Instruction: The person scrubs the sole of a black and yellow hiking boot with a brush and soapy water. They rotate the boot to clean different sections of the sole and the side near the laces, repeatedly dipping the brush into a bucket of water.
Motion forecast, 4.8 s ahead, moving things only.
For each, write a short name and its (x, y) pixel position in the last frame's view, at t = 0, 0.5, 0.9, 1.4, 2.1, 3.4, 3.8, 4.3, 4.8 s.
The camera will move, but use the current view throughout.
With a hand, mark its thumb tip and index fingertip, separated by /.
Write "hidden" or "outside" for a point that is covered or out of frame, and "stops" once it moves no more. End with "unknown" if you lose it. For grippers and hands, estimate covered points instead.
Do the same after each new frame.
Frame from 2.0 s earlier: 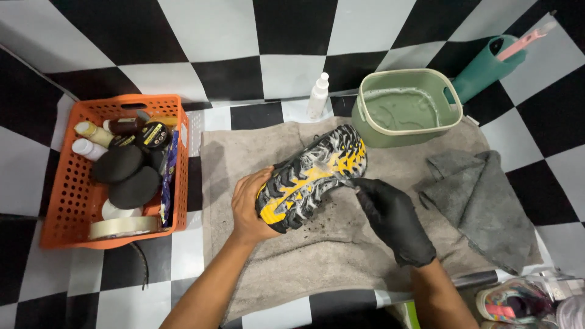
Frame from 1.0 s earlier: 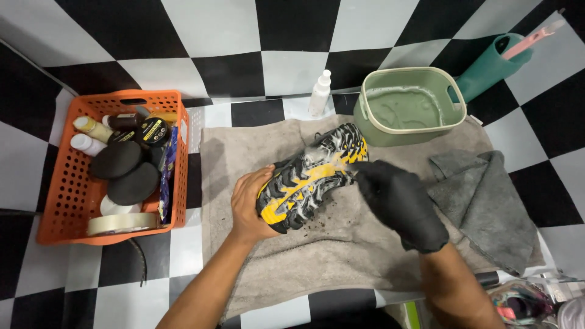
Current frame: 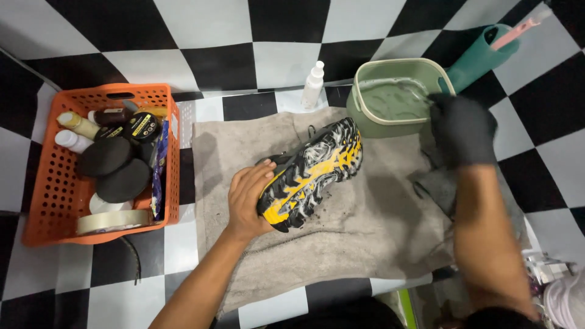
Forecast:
clear toothbrush: (419, 95) (416, 111) (362, 182) (355, 187) (346, 205) (352, 195) (350, 206) (347, 209) (350, 199)
left hand: (295, 209)/(273, 173) (299, 199)/(302, 205) (291, 208)/(306, 198) (292, 209)/(308, 198) (294, 210)/(302, 204) stops
right hand: (434, 106)/(428, 100) (439, 117)/(427, 116) (375, 189)/(372, 176) (373, 198)/(371, 186) (366, 216)/(363, 205) (379, 203)/(372, 189) (373, 222)/(361, 205) (370, 221)/(358, 205) (378, 211)/(366, 193)

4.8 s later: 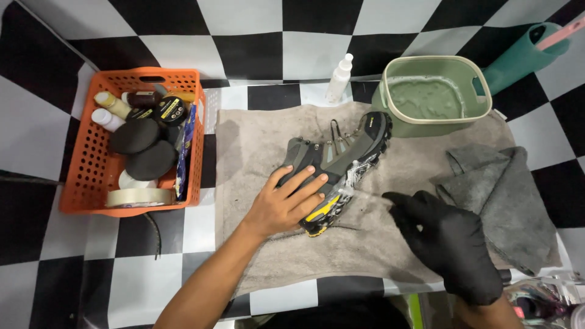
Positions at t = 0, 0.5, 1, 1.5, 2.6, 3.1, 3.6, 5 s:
black and yellow hiking boot: (337, 168) (336, 168) (338, 168) (339, 168) (329, 175) (310, 159) stops
clear toothbrush: (369, 196) (366, 193) (371, 203) (380, 198) (427, 148) (354, 201) (349, 199) (328, 223)
left hand: (318, 196)/(320, 197) (317, 196)/(321, 196) (322, 196)/(322, 197) (323, 197)/(321, 200) (306, 186)/(287, 145) (281, 173)/(254, 156) (281, 178)/(261, 163) (282, 182)/(268, 164)
right hand: (398, 210)/(387, 191) (392, 205)/(387, 188) (397, 217)/(389, 202) (405, 209)/(403, 198) (452, 162)/(443, 148) (380, 209)/(374, 196) (364, 212)/(363, 210) (355, 232)/(347, 217)

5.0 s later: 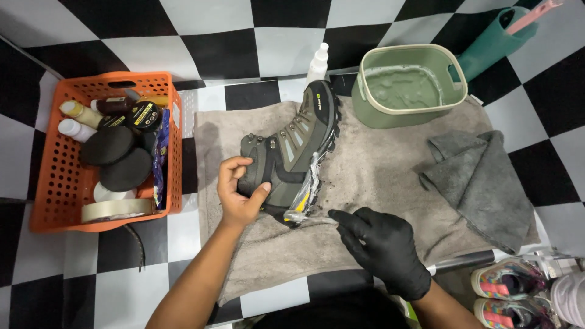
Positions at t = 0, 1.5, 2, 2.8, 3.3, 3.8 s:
black and yellow hiking boot: (292, 158) (295, 157) (295, 158) (294, 157) (292, 157) (278, 161)
clear toothbrush: (314, 219) (332, 203) (343, 173) (348, 165) (346, 167) (401, 136)
left hand: (265, 182)/(250, 164) (267, 182)/(251, 164) (265, 182)/(249, 164) (266, 181)/(250, 163) (266, 182)/(250, 165) (239, 169)/(221, 157)
right hand: (342, 226)/(332, 212) (351, 203)/(345, 198) (358, 181)/(357, 170) (360, 175)/(360, 163) (362, 171)/(360, 160) (414, 143)/(412, 127)

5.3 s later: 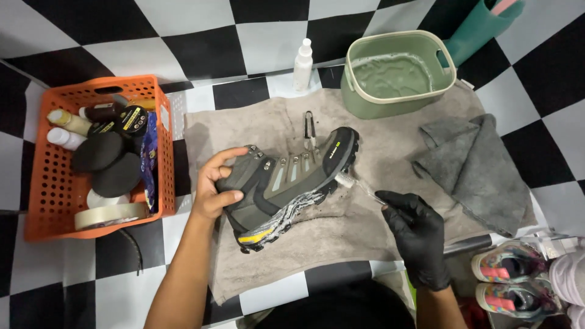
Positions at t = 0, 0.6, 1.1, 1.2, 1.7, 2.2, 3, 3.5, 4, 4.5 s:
clear toothbrush: (362, 189) (364, 186) (365, 179) (348, 199) (351, 193) (357, 186) (356, 183) (370, 170) (381, 154) (377, 160)
right hand: (384, 207)/(382, 196) (389, 205)/(386, 193) (389, 198)/(386, 186) (369, 219)/(369, 220) (367, 211)/(370, 218) (377, 200)/(379, 207) (375, 199)/(378, 203) (392, 188)/(390, 178) (403, 167)/(401, 156) (398, 172)/(393, 156)

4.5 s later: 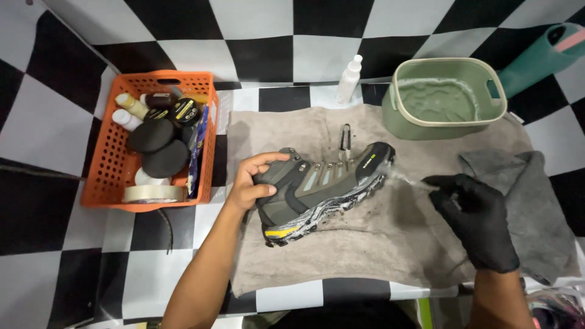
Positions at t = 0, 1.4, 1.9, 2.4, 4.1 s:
clear toothbrush: (412, 181) (410, 182) (387, 200) (404, 184) (410, 177)
left hand: (276, 189)/(289, 158) (276, 189)/(287, 158) (275, 193)/(288, 158) (279, 190)/(290, 155) outside
right hand: (432, 195)/(430, 179) (429, 196)/(426, 179) (415, 214)/(415, 198) (421, 203)/(422, 190) (435, 191)/(430, 178)

